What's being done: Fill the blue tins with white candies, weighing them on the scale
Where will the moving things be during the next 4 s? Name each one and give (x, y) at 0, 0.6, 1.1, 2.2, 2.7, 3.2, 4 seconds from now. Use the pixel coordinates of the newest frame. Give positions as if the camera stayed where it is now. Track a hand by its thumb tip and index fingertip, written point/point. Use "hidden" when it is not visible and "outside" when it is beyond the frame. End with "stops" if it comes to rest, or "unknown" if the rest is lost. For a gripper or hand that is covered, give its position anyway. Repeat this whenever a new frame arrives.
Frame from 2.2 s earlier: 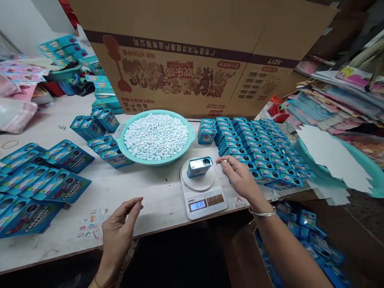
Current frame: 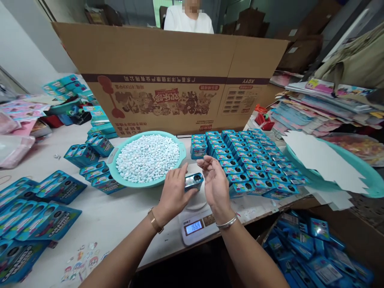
blue candy tin: (193, 182) (198, 149) (196, 157) stops
blue candy tin: (100, 174) (100, 174) (100, 174) (104, 195) (95, 210) (150, 209) (194, 189)
blue candy tin: (109, 183) (109, 183) (109, 183) hidden (104, 226) (93, 214) (93, 214)
handful of white candies: hidden hidden hidden (156, 142) (154, 141) (150, 140) (224, 165)
left hand: (194, 186)/(190, 164) (202, 160)/(206, 143) (135, 197)/(112, 180) (105, 203)/(103, 184) (97, 227)/(110, 213) (150, 210)/(157, 191) (187, 195)/(173, 167)
right hand: (213, 159)/(206, 159) (236, 196)/(233, 195) (185, 199)/(186, 193) (153, 130)/(152, 135) (156, 131)/(152, 134) (151, 132)/(149, 130) (221, 152)/(221, 155)

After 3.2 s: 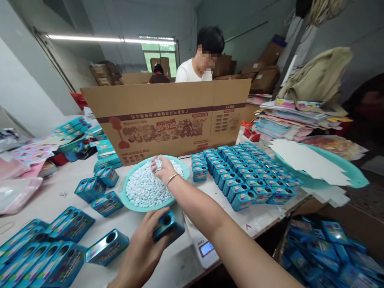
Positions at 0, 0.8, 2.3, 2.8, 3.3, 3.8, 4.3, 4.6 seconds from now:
blue candy tin: (168, 226) (203, 202) (205, 195) (205, 197) (205, 202) (202, 201) (207, 198) (203, 202)
handful of white candies: (158, 164) (225, 177) (211, 184) (213, 180) (222, 175) (227, 176) (221, 177) (221, 178)
left hand: (167, 229)/(171, 209) (198, 209)/(183, 185) (212, 200)/(210, 187) (214, 200)/(211, 191) (211, 188)/(208, 186) (198, 208)/(200, 203) (209, 204)/(210, 198) (195, 205)/(190, 193)
right hand: (158, 157)/(157, 156) (220, 166)/(221, 169) (210, 167)/(208, 173) (213, 163)/(211, 171) (221, 161)/(221, 169) (225, 162)/(226, 169) (221, 161)/(220, 171) (220, 163)/(219, 172)

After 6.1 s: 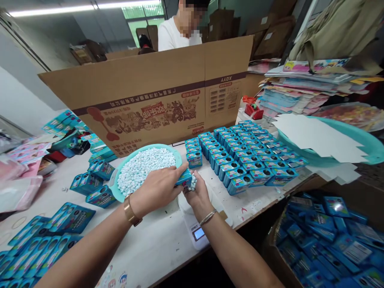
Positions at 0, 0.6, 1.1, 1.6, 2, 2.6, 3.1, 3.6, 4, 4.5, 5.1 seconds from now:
blue candy tin: (184, 178) (187, 184) (185, 191) (185, 191) (189, 189) (201, 181) (198, 179) (190, 189) stops
handful of white candies: (193, 182) (219, 177) (231, 179) (230, 183) (223, 183) (207, 183) (208, 182) (230, 178) (232, 179) (228, 177) (217, 170)
left hand: (179, 185)/(187, 167) (189, 190)/(184, 179) (176, 208)/(149, 189) (169, 211)/(149, 191) (193, 194)/(180, 179) (197, 187)/(206, 166) (198, 185)/(202, 163) (195, 193)/(185, 179) (159, 213)/(142, 199) (165, 220)/(150, 204) (197, 186)/(194, 176)
right hand: (193, 170)/(192, 172) (218, 167)/(219, 169) (228, 167)/(229, 170) (228, 170)/(228, 173) (222, 169)/(223, 174) (206, 170)/(207, 175) (209, 170)/(210, 173) (228, 166)/(229, 170) (230, 164)/(229, 168) (225, 162)/(225, 166) (217, 154)/(216, 161)

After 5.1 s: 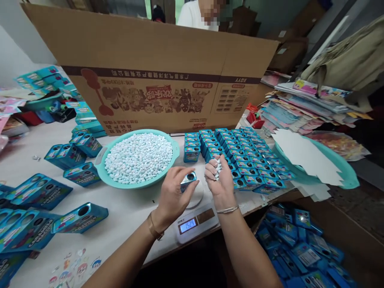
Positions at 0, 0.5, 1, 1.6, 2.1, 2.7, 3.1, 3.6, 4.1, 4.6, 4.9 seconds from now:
blue candy tin: (188, 181) (178, 181) (178, 181) (195, 175) (199, 158) (194, 159) stops
blue candy tin: (80, 219) (80, 219) (80, 219) (80, 219) (80, 219) (108, 214) (193, 179) (189, 184) (187, 185) (194, 177) (193, 176)
handful of white candies: (217, 169) (214, 174) (219, 179) (233, 183) (239, 187) (228, 191) (228, 187) (232, 182) (218, 169) (204, 159) (206, 160)
left hand: (196, 181)/(195, 170) (210, 177)/(210, 178) (196, 170)/(197, 170) (194, 175)/(204, 156) (197, 166)/(194, 143) (117, 215)/(115, 200) (195, 185)/(195, 166) (127, 223)/(108, 206) (175, 198)/(168, 180) (198, 182)/(194, 168) (199, 179)/(198, 171)
right hand: (220, 152)/(218, 159) (215, 157)/(213, 165) (222, 165)/(224, 169) (235, 170)/(238, 174) (238, 175)/(244, 175) (226, 180)/(230, 181) (228, 173)/(231, 178) (232, 167)/(234, 171) (218, 152)/(218, 158) (211, 141)/(207, 150) (208, 144)/(208, 151)

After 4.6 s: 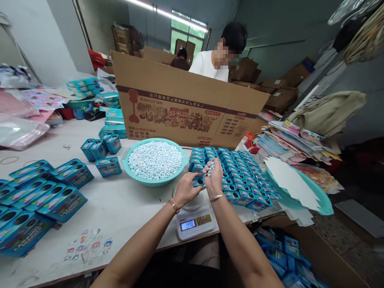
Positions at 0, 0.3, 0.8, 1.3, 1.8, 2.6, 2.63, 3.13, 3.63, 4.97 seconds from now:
blue candy tin: (199, 182) (199, 181) (193, 185) (193, 185) (193, 185) (193, 185) (193, 185) (181, 190) (207, 174) (203, 179)
white digital scale: (194, 214) (194, 214) (194, 214) (194, 214) (194, 214) (178, 217) (175, 219) (170, 219) stops
handful of white candies: (210, 168) (211, 169) (252, 204) (239, 216) (237, 217) (204, 216) (201, 217) (220, 225) (234, 228) hidden
left hand: (202, 187)/(201, 175) (203, 185)/(203, 178) (154, 209)/(150, 200) (164, 225)/(160, 205) (178, 205)/(172, 188) (177, 208)/(167, 187) (175, 210)/(165, 188) (178, 191)/(182, 183) (209, 180)/(208, 169) unknown
right hand: (217, 155)/(213, 161) (214, 157)/(213, 163) (248, 194)/(253, 198) (237, 206)/(241, 209) (235, 208)/(238, 212) (201, 201)/(202, 208) (199, 201)/(200, 208) (221, 213)/(218, 218) (235, 219)/(232, 225) unknown

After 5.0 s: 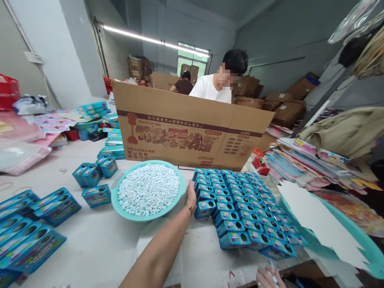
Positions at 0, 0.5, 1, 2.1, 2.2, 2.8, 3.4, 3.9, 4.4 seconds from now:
blue candy tin: (97, 196) (97, 196) (99, 196) (164, 240) (164, 240) (162, 238) (169, 234) (162, 236) (161, 241)
handful of white candies: hidden hidden (237, 272) (222, 262) (222, 261) (205, 230) (185, 219) (201, 218) (244, 258)

